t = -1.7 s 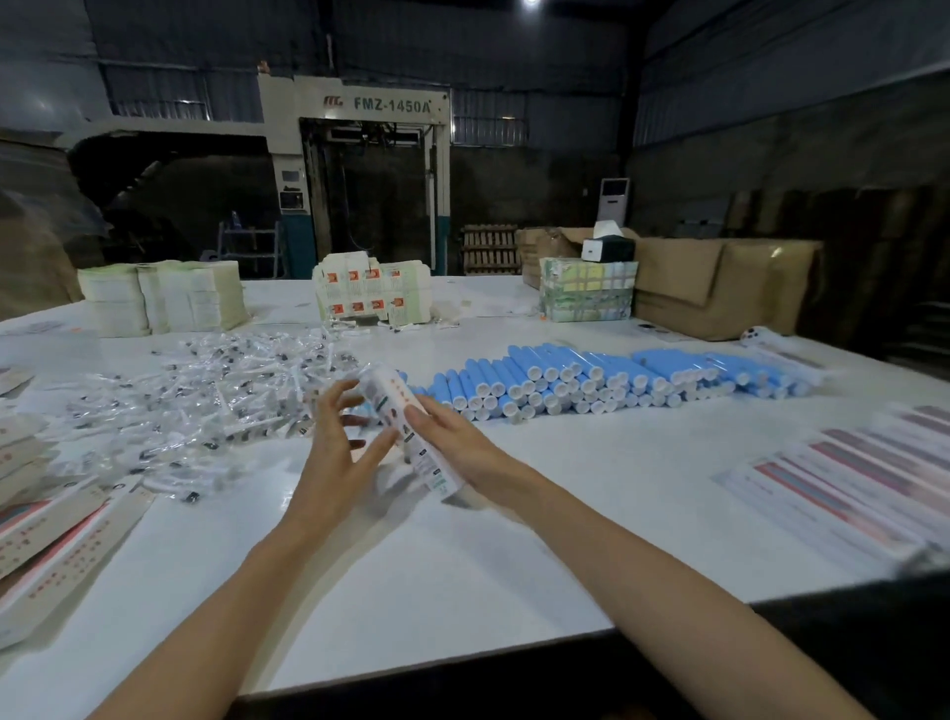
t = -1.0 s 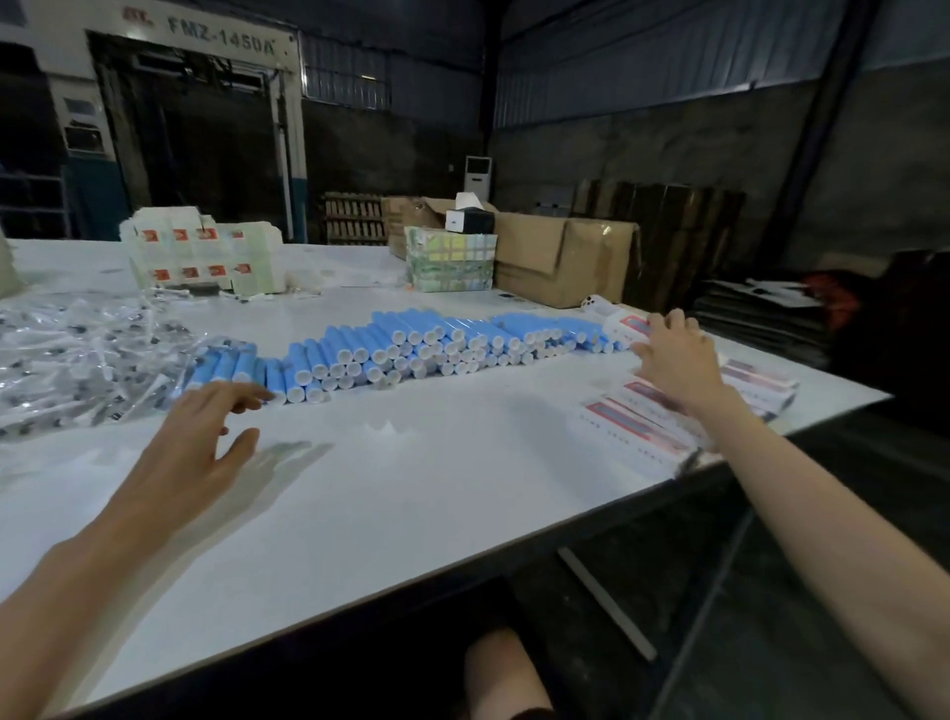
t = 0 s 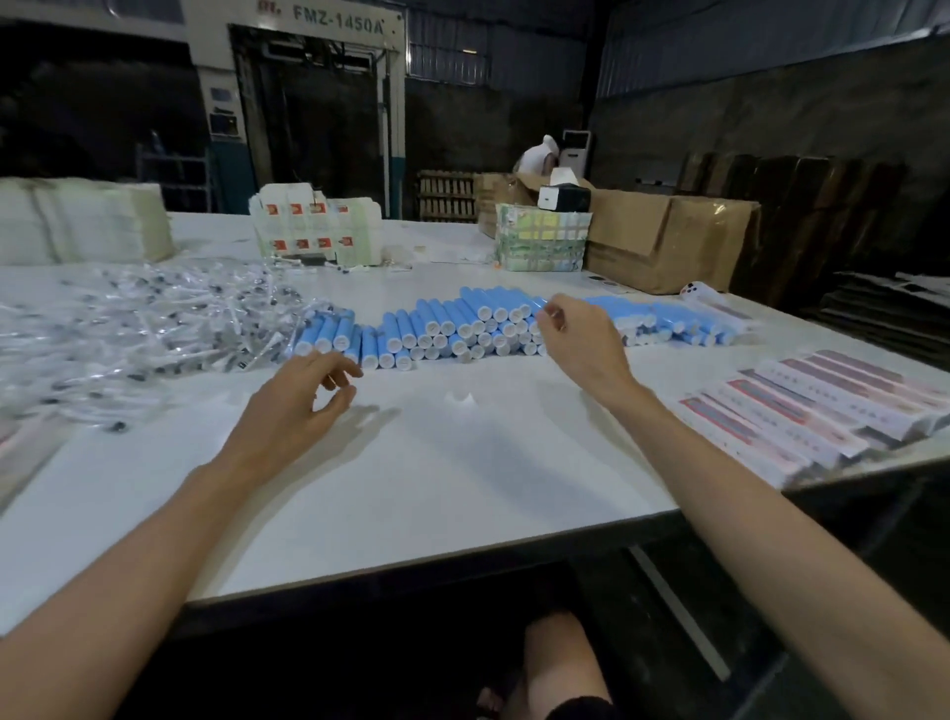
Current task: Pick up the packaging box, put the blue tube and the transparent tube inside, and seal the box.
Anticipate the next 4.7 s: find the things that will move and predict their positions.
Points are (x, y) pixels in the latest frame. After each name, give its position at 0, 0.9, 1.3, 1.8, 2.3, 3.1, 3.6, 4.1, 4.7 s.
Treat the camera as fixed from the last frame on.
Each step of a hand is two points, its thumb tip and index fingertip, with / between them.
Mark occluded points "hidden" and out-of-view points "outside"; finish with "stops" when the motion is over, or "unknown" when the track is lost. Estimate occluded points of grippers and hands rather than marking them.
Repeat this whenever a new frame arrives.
white printed packaging box: hidden outside outside (62, 217) (283, 377) (300, 383) (310, 374) (309, 375) (306, 384)
blue tube with white cap: hidden hidden hidden hidden hidden hidden (433, 325) (379, 249) (330, 278)
left hand: (349, 392)/(359, 380) (97, 356)/(78, 328) outside (92, 242)/(52, 255) (294, 340)/(312, 370) (290, 357)/(323, 361) (314, 346)/(325, 344) (325, 349)/(327, 337) (324, 350)/(330, 338)
right hand: (546, 313)/(546, 329) (357, 356)/(363, 386) (352, 358)/(358, 388) (351, 359)/(355, 386) (366, 350)/(366, 376) (425, 324)/(429, 307) (422, 322)/(425, 310) (381, 231)/(408, 217) (323, 291)/(330, 255)

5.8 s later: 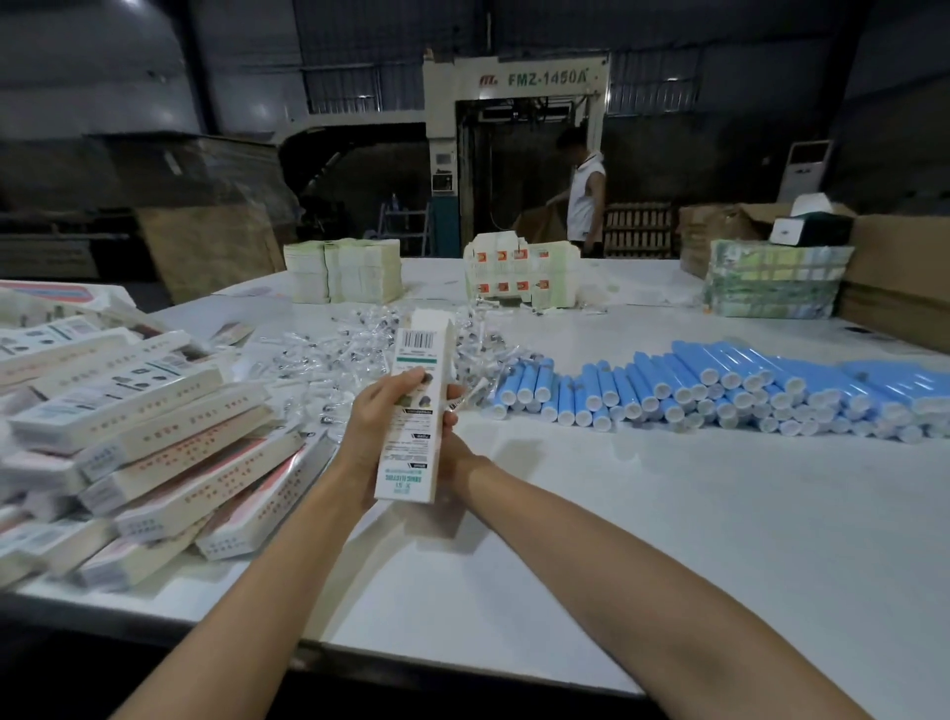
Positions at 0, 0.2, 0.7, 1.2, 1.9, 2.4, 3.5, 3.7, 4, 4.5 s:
white printed packaging box: (414, 411) (427, 410) (527, 428) (535, 442) (534, 442) (540, 452) (552, 478) (549, 477) (553, 482) (544, 464)
transparent wrapped tube: hidden hidden (588, 302) (541, 328) hidden hidden hidden hidden hidden hidden
left hand: (423, 371)/(440, 372) (436, 373)/(449, 376) (536, 400)/(534, 385) (546, 410)/(548, 395) (544, 406)/(545, 390) (547, 408)/(525, 356) (562, 432)/(549, 382) (561, 429)/(542, 377) (567, 440)/(544, 375) (555, 422)/(525, 371)
right hand: (406, 442)/(418, 414) (430, 411)/(425, 405) (598, 310)/(612, 291) (542, 327)/(550, 303) (546, 387)/(553, 354) (549, 388)/(540, 369) (580, 361)/(570, 382) (565, 380)/(562, 386) (565, 383)/(565, 388) (554, 394)/(545, 373)

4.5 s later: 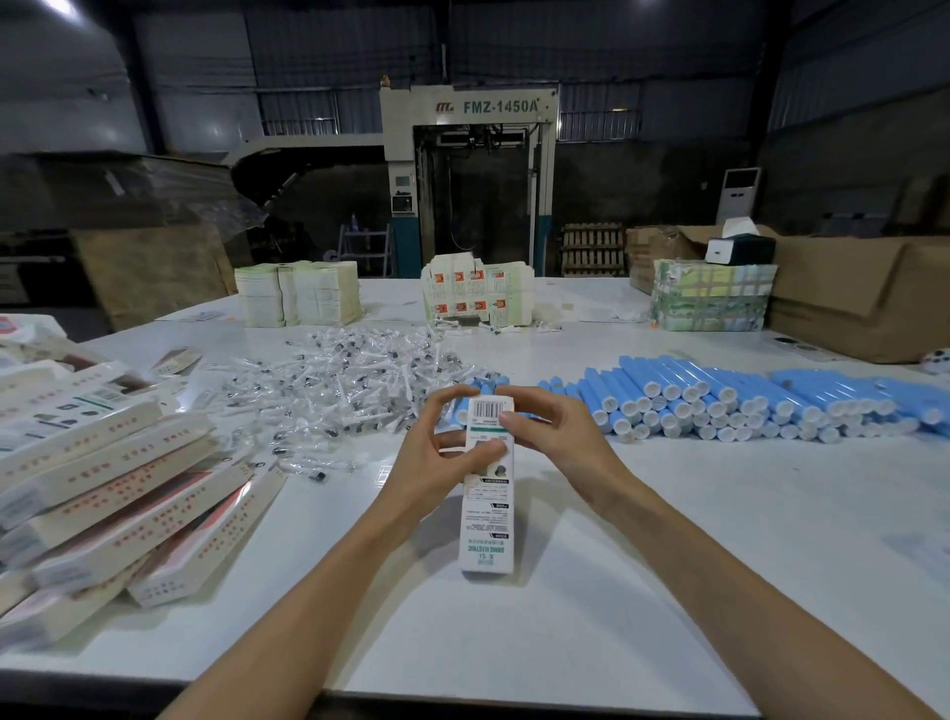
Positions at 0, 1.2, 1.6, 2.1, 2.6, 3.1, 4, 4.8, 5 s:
white printed packaging box: (488, 484) (506, 467) (672, 437) outside outside outside hidden hidden hidden
white printed packaging box: (110, 465) hidden hidden hidden hidden hidden (107, 458) (376, 427) (431, 445)
left hand: (504, 441)/(475, 392) (488, 436)/(461, 390) (506, 486)/(509, 435) (500, 492)/(524, 486) (500, 496)/(522, 498) (486, 485)/(499, 485) (174, 442)/(121, 413) (411, 406)/(369, 383) (478, 431)/(439, 414)
right hand: (503, 413)/(494, 393) (495, 423)/(474, 436) (659, 430)/(657, 403) outside outside (563, 408)/(571, 446) (498, 438)/(497, 471) stops

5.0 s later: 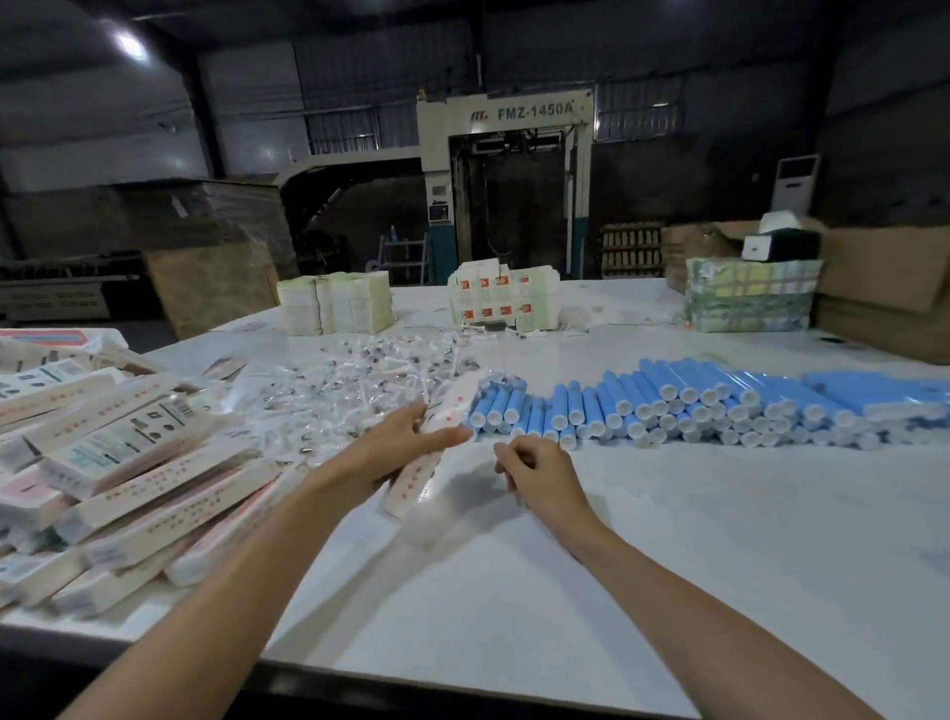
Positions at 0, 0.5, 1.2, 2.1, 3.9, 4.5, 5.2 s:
white printed packaging box: (432, 445) (460, 452) (464, 452) (466, 464) (424, 435) (449, 450) (452, 451)
blue tube with white cap: hidden hidden (562, 406) (486, 312) hidden hidden hidden
transparent wrapped tube: hidden hidden hidden hidden (468, 411) (460, 350) hidden
left hand: (478, 432)/(448, 416) (459, 425)/(473, 435) (472, 428)/(467, 419) (479, 435)/(471, 421) (430, 409)/(447, 400) (464, 427)/(454, 415) (466, 424)/(460, 410)
right hand: (499, 444)/(501, 475) (556, 394)/(565, 395) (562, 420)/(560, 390) (489, 321)/(480, 310) (465, 411)/(458, 411) (467, 328)/(466, 310) (482, 373)/(485, 350)

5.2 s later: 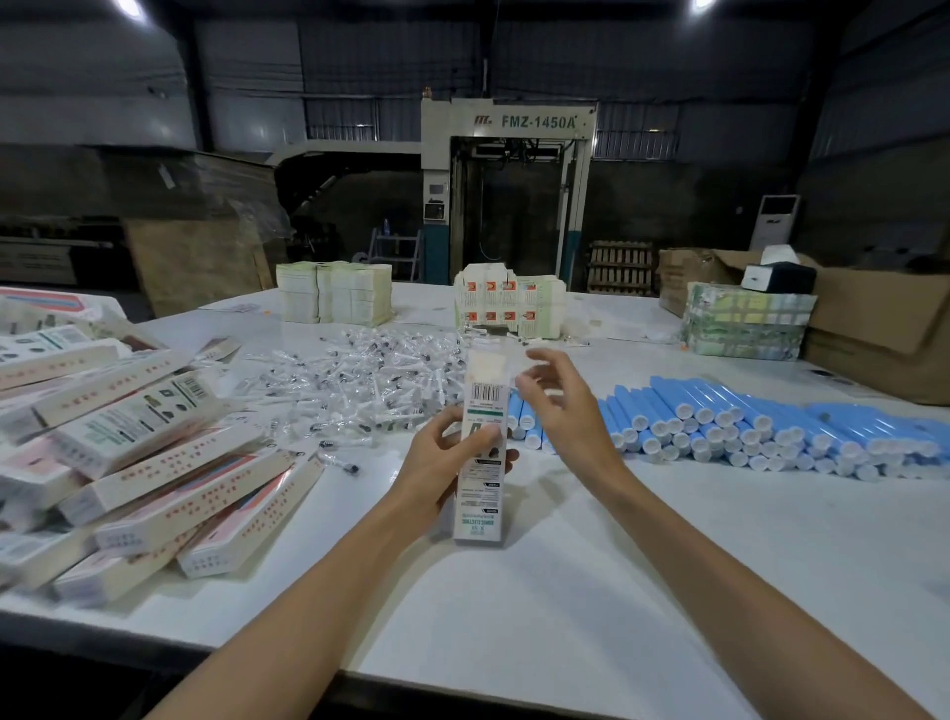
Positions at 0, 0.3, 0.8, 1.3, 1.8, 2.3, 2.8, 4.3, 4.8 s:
white printed packaging box: (482, 454) (497, 458) (504, 469) (509, 480) (514, 492) (515, 494) (513, 494) (511, 494) (515, 471)
left hand: (502, 428)/(490, 413) (510, 429)/(469, 372) (515, 431)/(496, 380) (523, 439)/(498, 386) (532, 455)/(515, 400) (532, 454)/(510, 399) (534, 461)/(500, 391) (527, 451)/(496, 408) (511, 439)/(478, 397)
right hand: (520, 378)/(523, 354) (507, 409)/(517, 372) (513, 412)/(508, 392) (515, 419)/(511, 407) (542, 393)/(541, 391) (541, 381)/(533, 393) (534, 402)/(533, 402) (521, 416)/(512, 408) (519, 414)/(490, 429)

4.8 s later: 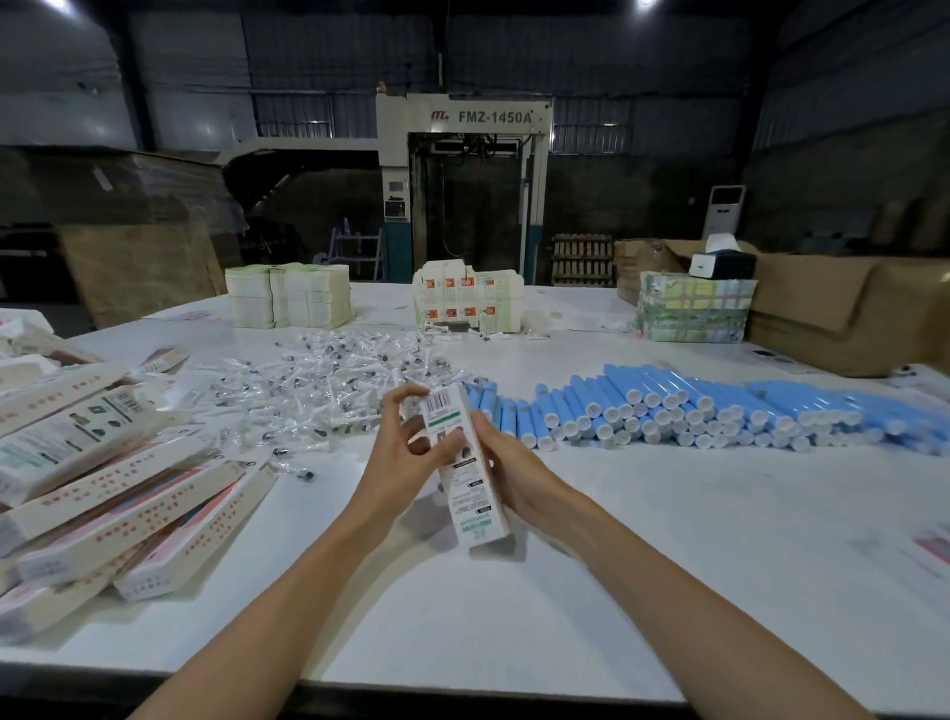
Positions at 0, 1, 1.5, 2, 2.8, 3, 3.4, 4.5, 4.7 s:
white printed packaging box: (465, 466) outside outside outside hidden hidden hidden hidden hidden
white printed packaging box: (71, 441) (71, 441) (71, 441) (71, 441) (71, 441) (71, 441) (68, 444) (425, 431) (431, 445)
left hand: (462, 435)/(428, 395) (475, 490)/(493, 476) (471, 489)/(489, 482) (471, 491)/(487, 486) (427, 463)/(434, 450) (320, 444)/(319, 424) (196, 450)/(131, 435) (410, 395)/(432, 404) (424, 406)/(440, 420)
right hand: (469, 409)/(442, 426) (941, 487)/outside outside (819, 438)/(830, 450) (475, 424)/(485, 454) (477, 424)/(484, 457) (478, 423)/(479, 455) (481, 425)/(484, 456) (522, 403)/(522, 415)

